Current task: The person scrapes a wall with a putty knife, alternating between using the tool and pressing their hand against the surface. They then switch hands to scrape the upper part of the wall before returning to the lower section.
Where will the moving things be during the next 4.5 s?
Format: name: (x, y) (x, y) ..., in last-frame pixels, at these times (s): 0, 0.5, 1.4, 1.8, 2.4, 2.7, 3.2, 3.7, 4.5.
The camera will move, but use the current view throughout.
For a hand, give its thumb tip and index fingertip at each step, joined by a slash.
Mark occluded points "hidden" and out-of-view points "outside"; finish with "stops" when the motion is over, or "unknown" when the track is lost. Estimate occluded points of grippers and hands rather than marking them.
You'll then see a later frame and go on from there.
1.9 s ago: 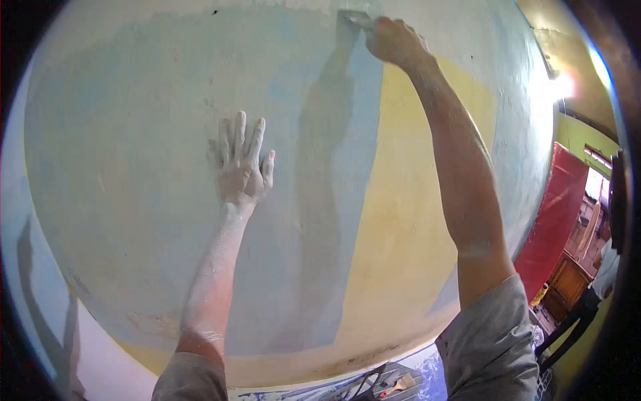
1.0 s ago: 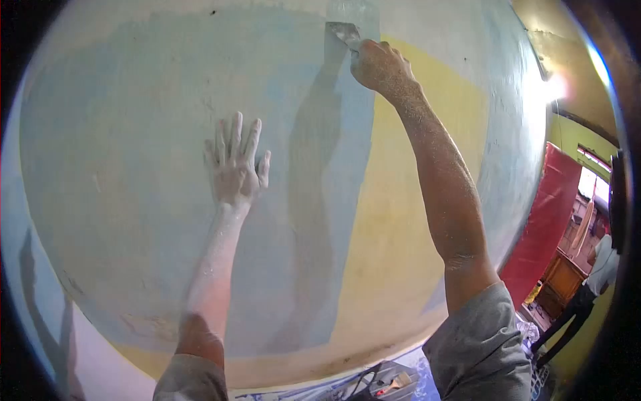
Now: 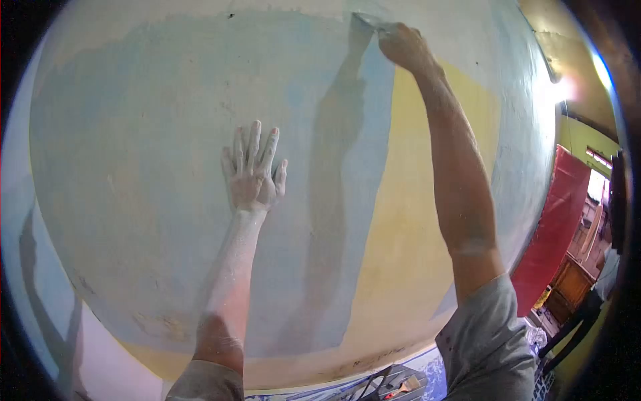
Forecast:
metal putty knife: (371, 23) (339, 22) (332, 14) (333, 9) (340, 22) (351, 34) (347, 14) (353, 30) (360, 24)
right hand: (383, 35)/(383, 35) (349, 36)/(353, 33) (338, 20)/(341, 17) (343, 25)/(338, 20) (353, 25)/(348, 19) (359, 40)/(356, 32) (359, 29)/(355, 24) (367, 39)/(360, 29) (374, 38)/(370, 32)

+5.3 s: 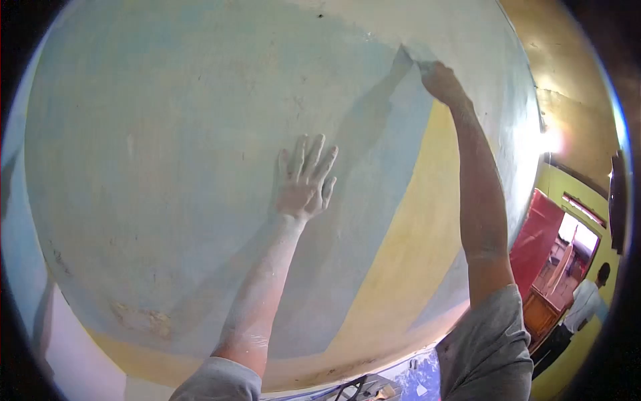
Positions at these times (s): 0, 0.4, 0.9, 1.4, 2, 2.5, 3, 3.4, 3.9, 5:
metal putty knife: (414, 57) (418, 50) (421, 55) (426, 55) (401, 42) (401, 45) (403, 41) (401, 37) (401, 46) (408, 39)
right hand: (423, 66)/(420, 59) (427, 61)/(422, 58) (428, 62)/(423, 57) (432, 66)/(430, 59) (411, 56)/(415, 61) (409, 58)/(413, 58) (412, 50)/(414, 54) (410, 48)/(414, 55) (413, 53)/(417, 60) (420, 54)/(422, 57)

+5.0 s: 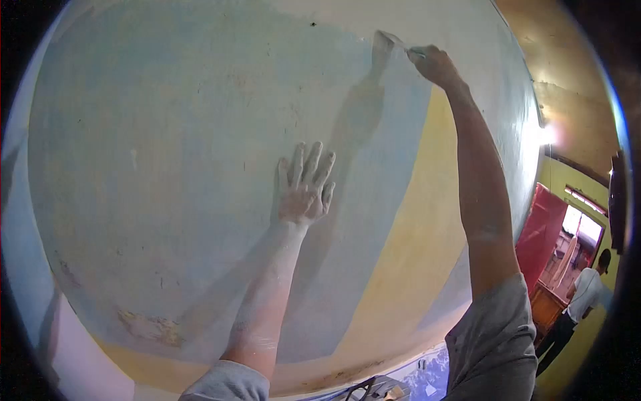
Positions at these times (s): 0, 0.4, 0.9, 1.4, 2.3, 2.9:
metal putty knife: (396, 42) (398, 53) (399, 50) (402, 52) (401, 51) (399, 95)
right hand: (407, 56)/(410, 58) (409, 60)/(410, 63) (411, 59)/(411, 64) (413, 64)/(417, 68) (408, 57)/(414, 60) (411, 113)/(413, 113)

